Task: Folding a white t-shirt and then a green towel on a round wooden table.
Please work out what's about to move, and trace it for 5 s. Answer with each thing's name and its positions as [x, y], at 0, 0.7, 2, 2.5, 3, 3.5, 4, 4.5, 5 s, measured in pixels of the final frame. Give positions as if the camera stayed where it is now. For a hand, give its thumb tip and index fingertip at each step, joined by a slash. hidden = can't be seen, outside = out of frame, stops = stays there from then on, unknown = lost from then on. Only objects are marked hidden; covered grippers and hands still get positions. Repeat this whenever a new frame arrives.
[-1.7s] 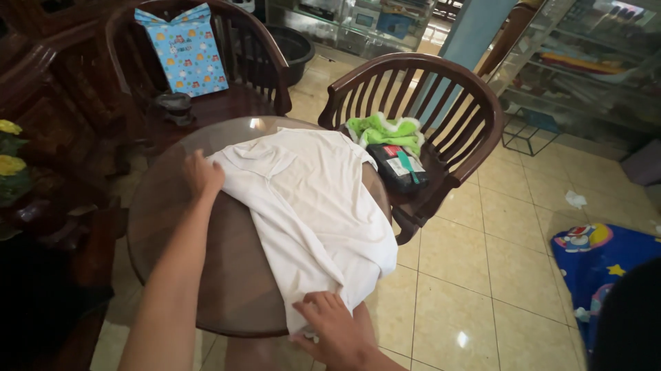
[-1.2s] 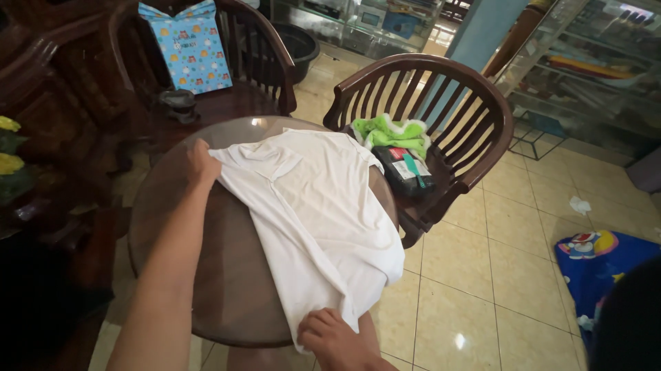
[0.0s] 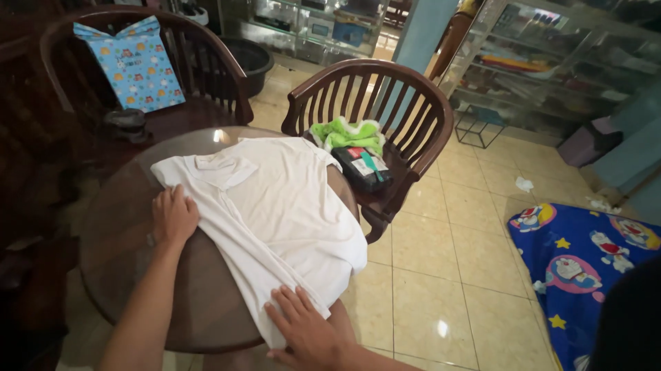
white t-shirt: [271, 222] [270, 221] [270, 215] [266, 226] [261, 230] [260, 233] [260, 230] [256, 227] [252, 236]
left hand: [189, 199]/[179, 187] [221, 172]/[213, 162] [330, 161]/[331, 151] [265, 127]/[250, 123] [215, 173]/[207, 161] [234, 181]/[239, 178] [227, 169]/[212, 142] [282, 211]/[294, 200] [245, 299]/[269, 278]
right hand: [270, 357]/[269, 305] [355, 244]/[362, 236] [359, 243]/[365, 229] [339, 260]/[339, 242] [324, 284]/[320, 266] [312, 285]/[320, 267] [317, 291]/[307, 267] [338, 263]/[336, 251] [347, 275]/[317, 261]

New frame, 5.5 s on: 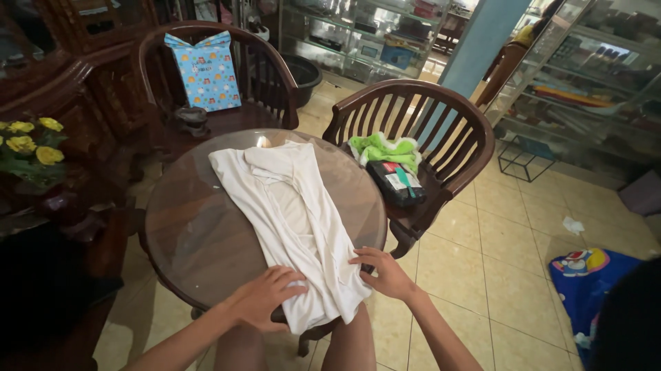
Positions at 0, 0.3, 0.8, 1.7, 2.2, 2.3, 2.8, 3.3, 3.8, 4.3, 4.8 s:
white t-shirt: [292, 227] [290, 228] [288, 214] [280, 202] [282, 194] [282, 194] [277, 188] [273, 186] [278, 188] [280, 194] [279, 209]
left hand: [287, 323]/[304, 290] [286, 327]/[305, 296] [294, 277]/[303, 265] [319, 273]/[319, 239] [312, 246]/[317, 239] [310, 239]/[314, 234] [286, 229]/[290, 215] [293, 243]/[294, 216] [283, 215]/[272, 199] [269, 233]/[275, 217] [281, 263]/[275, 225]
right hand: [364, 276]/[351, 262] [359, 267]/[352, 258] [355, 250]/[353, 246] [352, 231]/[356, 224] [345, 254]/[336, 229] [342, 247]/[335, 229] [332, 203]/[337, 200] [323, 217]/[330, 194] [331, 212]/[336, 194] [342, 213]/[343, 200] [324, 258]/[324, 224]

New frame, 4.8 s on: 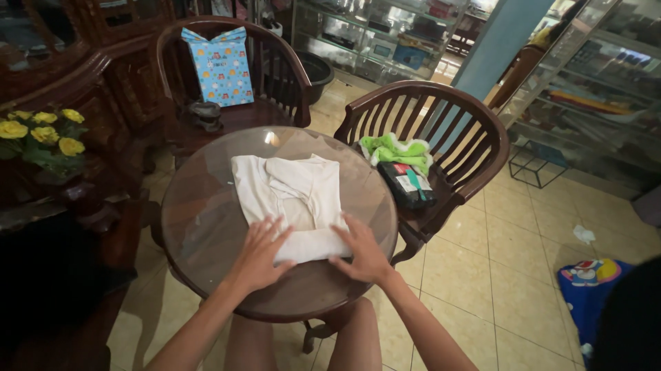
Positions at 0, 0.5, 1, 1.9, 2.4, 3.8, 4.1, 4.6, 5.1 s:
white t-shirt: [291, 206] [292, 204] [293, 203] [293, 204] [292, 204] [291, 193] stops
left hand: [291, 260]/[286, 222] [288, 264]/[300, 236] [288, 260]/[293, 234] [287, 222]/[285, 219] [283, 220]/[273, 212] [303, 209]/[305, 203] [304, 198]/[301, 193] [309, 211]/[313, 189] [309, 227]/[313, 197]
right hand: [334, 257]/[336, 224] [332, 259]/[321, 231] [332, 256]/[329, 231] [332, 221]/[335, 215] [328, 221]/[338, 208] [333, 241]/[343, 207] [333, 241]/[341, 207] [331, 243]/[334, 210] [330, 243]/[336, 211]

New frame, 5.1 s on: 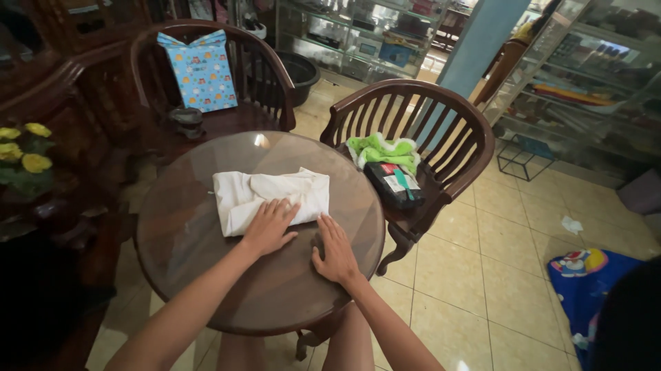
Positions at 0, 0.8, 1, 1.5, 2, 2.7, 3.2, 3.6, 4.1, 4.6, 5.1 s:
white t-shirt: [272, 201] [288, 232] [285, 240] [289, 234] [288, 234] [232, 242] [107, 351] outside outside [104, 319] outside
left hand: [295, 234]/[297, 203] [301, 219]/[307, 210] [300, 224]/[306, 217] [297, 245]/[296, 213] [291, 255]/[288, 216] [241, 252]/[242, 224] [132, 349]/[111, 316] outside outside [110, 320]/[93, 292] outside
right hand: [316, 249]/[321, 217] [320, 246]/[338, 215] [319, 247]/[331, 217] [311, 252]/[313, 220] [310, 251]/[312, 220] [266, 252]/[257, 213] [168, 319]/[127, 291] outside outside/[79, 363] [173, 284]/[144, 264] [133, 278]/[123, 244]

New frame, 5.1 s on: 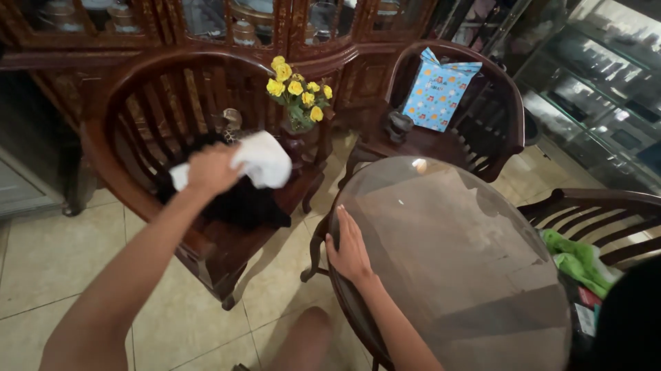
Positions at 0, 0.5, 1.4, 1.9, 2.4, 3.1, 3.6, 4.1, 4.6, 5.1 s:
white t-shirt: [238, 165] [192, 169] hidden hidden hidden hidden hidden hidden hidden hidden
green towel with white trim: [578, 260] [578, 260] [578, 260] [578, 260] [578, 260] [578, 260] [578, 260] [603, 281] [599, 285] [610, 282]
left hand: [244, 165]/[240, 145] [238, 169]/[226, 140] [418, 279]/[424, 251] outside/[511, 344] [505, 362]/[517, 329] [556, 336]/[571, 310] [564, 339]/[583, 307] [564, 338]/[572, 304] [555, 338]/[563, 309] [565, 342]/[571, 311]
right hand: [330, 236]/[341, 208] [327, 235]/[339, 208] [443, 288]/[462, 269] outside/[543, 362] outside/[552, 367] [605, 327]/[616, 324] [588, 291]/[597, 283] [577, 292]/[592, 297] [584, 299]/[582, 294] [629, 291]/[633, 288]

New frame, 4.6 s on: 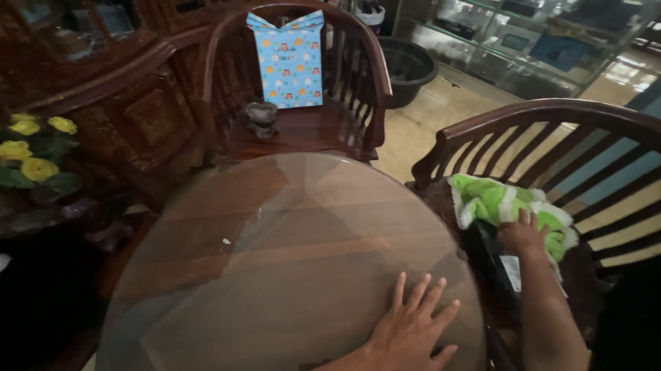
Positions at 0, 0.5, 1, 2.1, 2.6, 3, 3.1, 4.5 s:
green towel with white trim: [511, 211] [516, 210] [543, 226] [645, 166] outside outside outside outside
left hand: [454, 352]/[455, 303] [463, 359]/[461, 306] [456, 350]/[454, 303] [458, 343]/[453, 297] [461, 337]/[455, 291] [463, 327]/[464, 276] [479, 333]/[479, 275] [256, 367]/[247, 320]
right hand: [503, 232]/[500, 226] [536, 213]/[539, 207] outside outside outside unknown

